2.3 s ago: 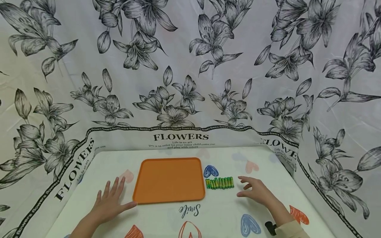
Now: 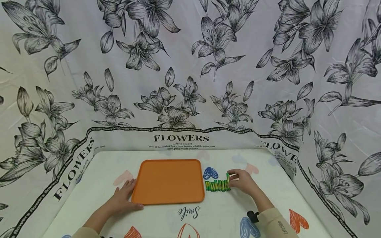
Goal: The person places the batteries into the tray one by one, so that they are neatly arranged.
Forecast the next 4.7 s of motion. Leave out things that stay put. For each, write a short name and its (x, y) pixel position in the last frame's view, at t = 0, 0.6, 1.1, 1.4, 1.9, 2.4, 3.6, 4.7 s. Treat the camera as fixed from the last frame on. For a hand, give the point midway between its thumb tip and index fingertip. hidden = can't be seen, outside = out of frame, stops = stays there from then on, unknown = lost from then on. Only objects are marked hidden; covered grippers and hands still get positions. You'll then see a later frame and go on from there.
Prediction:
green and yellow battery: (228, 177) (221, 175) (212, 172) (206, 171) (198, 170) (190, 171) (167, 173) (157, 177)
right hand: (224, 180) (216, 177) (207, 174) (201, 173) (193, 172) (184, 173) (161, 176) (150, 180)

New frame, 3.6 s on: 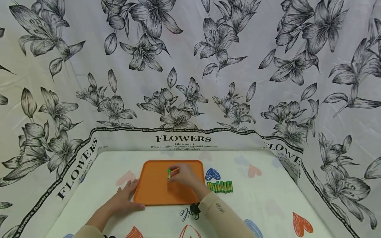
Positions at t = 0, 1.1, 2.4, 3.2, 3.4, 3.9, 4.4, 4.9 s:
green and yellow battery: (169, 174) (159, 177) stops
right hand: (163, 176) (152, 180) (159, 174) (172, 163) (178, 161) (195, 162) (214, 167) (226, 181)

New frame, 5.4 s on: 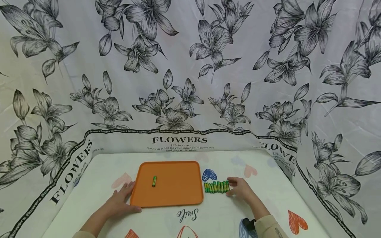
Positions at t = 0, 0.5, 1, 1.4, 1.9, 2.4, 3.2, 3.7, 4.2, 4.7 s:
green and yellow battery: (227, 186) (228, 186) (229, 181) (224, 176) (216, 172) (207, 170) (189, 169) (180, 170) (170, 173) (162, 176)
right hand: (223, 188) (224, 189) (224, 183) (219, 178) (212, 175) (201, 172) (185, 170) (175, 172) (164, 176) (155, 180)

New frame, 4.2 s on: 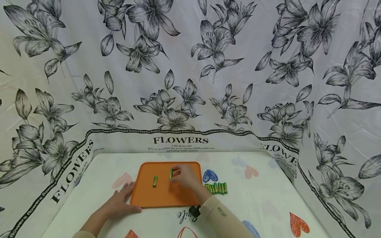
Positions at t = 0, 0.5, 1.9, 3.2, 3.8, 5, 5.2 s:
green and yellow battery: (171, 174) (163, 177) (159, 180) stops
right hand: (165, 176) (156, 180) (152, 182) (182, 181) (203, 180) (221, 191) (223, 190)

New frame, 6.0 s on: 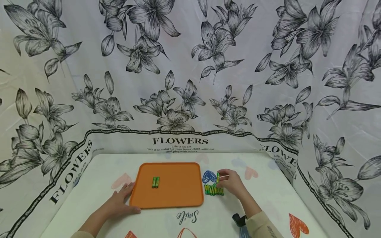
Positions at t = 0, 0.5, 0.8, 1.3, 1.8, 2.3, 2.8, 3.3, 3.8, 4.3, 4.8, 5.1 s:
green and yellow battery: (218, 178) (210, 175) (203, 173) (194, 172) (183, 173) (173, 176) (165, 179) (161, 181) stops
right hand: (213, 180) (204, 177) (198, 176) (189, 174) (178, 175) (168, 178) (159, 182) (155, 184) (154, 184) (154, 183) (160, 177) (169, 175)

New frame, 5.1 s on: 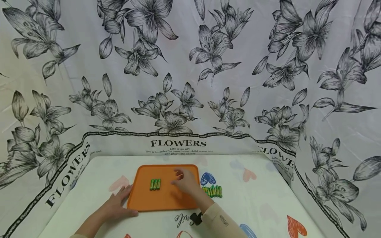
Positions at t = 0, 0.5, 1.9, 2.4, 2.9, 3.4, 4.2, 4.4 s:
green and yellow battery: (220, 191) (220, 191) (221, 192) (221, 187) (215, 180) (206, 177) (191, 175) (186, 175)
right hand: (167, 177) (188, 178) (217, 194) (216, 189) (210, 182) (201, 179) (185, 176) (181, 177)

